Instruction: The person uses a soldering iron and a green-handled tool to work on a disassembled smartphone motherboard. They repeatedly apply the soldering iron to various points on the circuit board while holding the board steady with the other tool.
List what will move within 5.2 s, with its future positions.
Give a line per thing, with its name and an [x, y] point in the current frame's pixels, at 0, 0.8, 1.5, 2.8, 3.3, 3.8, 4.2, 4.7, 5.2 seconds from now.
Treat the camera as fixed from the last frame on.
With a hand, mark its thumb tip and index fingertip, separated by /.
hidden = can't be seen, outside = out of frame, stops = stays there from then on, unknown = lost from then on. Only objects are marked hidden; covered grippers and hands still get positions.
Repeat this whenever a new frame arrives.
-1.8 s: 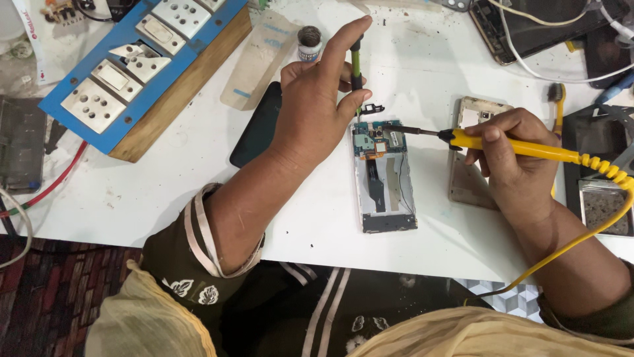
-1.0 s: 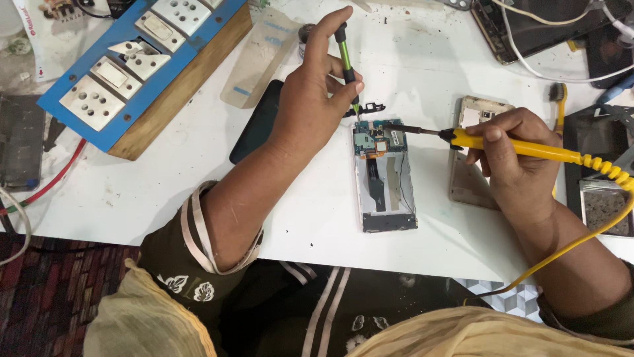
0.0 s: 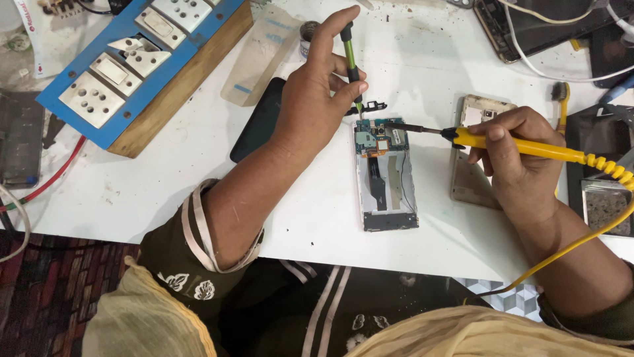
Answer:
yellow soldering iron: [507, 145] [508, 144] [508, 144] [508, 144] [509, 146] [498, 150] [496, 152] [499, 151] [491, 155]
green and black screwdriver: [352, 64] [354, 66] [357, 65] [366, 68] stops
left hand: [368, 87]/[351, 14] [372, 89]/[357, 14] [373, 90]/[361, 16] [375, 98]/[373, 16] [377, 98]/[377, 19] [377, 95]/[384, 18] [376, 94]/[382, 26] [375, 97]/[375, 24] [375, 95]/[377, 21]
right hand: [497, 124]/[486, 139] [496, 125]/[486, 138] [498, 125]/[489, 137] [498, 124]/[488, 138] [500, 126]/[490, 142] [482, 135]/[475, 138] [479, 137]/[471, 142] [489, 138]/[477, 141] [473, 143]/[468, 145]

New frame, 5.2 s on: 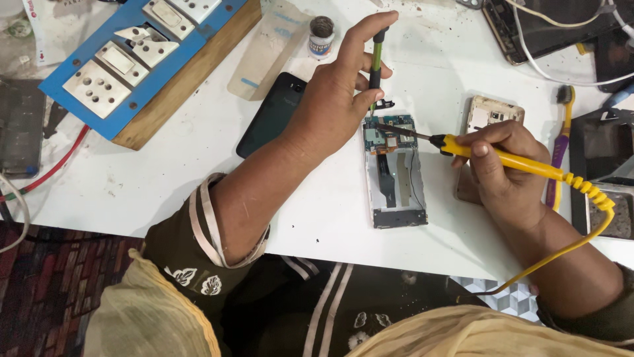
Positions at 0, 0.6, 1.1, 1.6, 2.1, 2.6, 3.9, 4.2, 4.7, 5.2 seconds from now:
yellow soldering iron: [495, 156] [496, 156] [503, 151] [488, 152] [484, 156] [484, 156] [475, 166] [468, 163] [463, 160] [499, 117]
green and black screwdriver: [375, 67] [369, 63] [370, 64] [369, 64] [370, 62] [367, 59] [363, 72] [360, 73] [353, 71] [353, 67]
left hand: [381, 93]/[387, 18] [376, 87]/[374, 10] [377, 91]/[378, 15] [377, 88]/[377, 14] [378, 87]/[376, 12] [377, 84]/[368, 10] [373, 96]/[366, 18] [370, 98]/[357, 20] [363, 94]/[348, 20] [363, 93]/[348, 20]
right hand: [477, 144]/[472, 145] [479, 143]/[472, 144] [493, 136]/[483, 138] [471, 140]/[461, 140] [466, 147]/[463, 145] [465, 147]/[463, 145] [454, 158]/[453, 151] [446, 158]/[445, 153] [440, 155]/[440, 149] [472, 105]/[469, 113]

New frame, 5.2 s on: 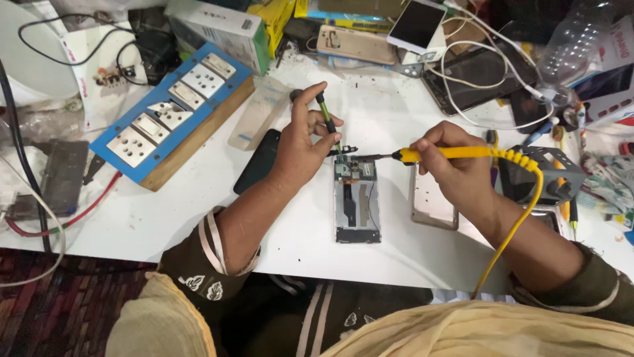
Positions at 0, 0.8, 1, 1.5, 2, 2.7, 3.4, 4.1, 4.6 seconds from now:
yellow soldering iron: [444, 153] [441, 163] [441, 162] [442, 163] [444, 161] [441, 163] stops
left hand: [339, 139]/[321, 86] [334, 144]/[316, 91] [336, 143]/[319, 94] [336, 143]/[321, 94] [338, 143]/[322, 95] [338, 145]/[325, 96] [337, 145]/[323, 94] [339, 147]/[330, 99] [339, 146]/[329, 99]
right hand: [422, 145]/[422, 151] [418, 151]/[417, 158] [418, 150]/[417, 159] [419, 151]/[418, 160] [421, 149]/[420, 159] [419, 151]/[419, 161] stops

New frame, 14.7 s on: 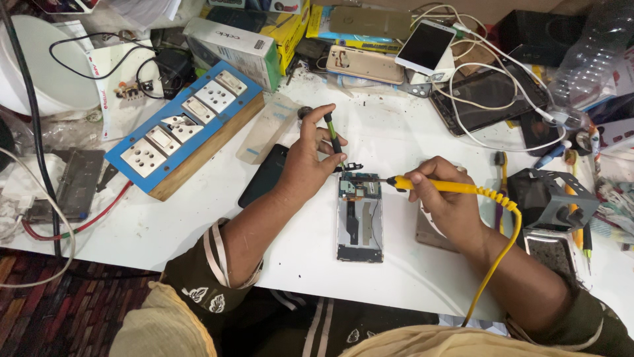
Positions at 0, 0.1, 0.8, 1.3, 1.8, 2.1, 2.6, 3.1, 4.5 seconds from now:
yellow soldering iron: [434, 185] [443, 181] stops
right hand: [414, 176]/[413, 182] [424, 171]/[422, 177] stops

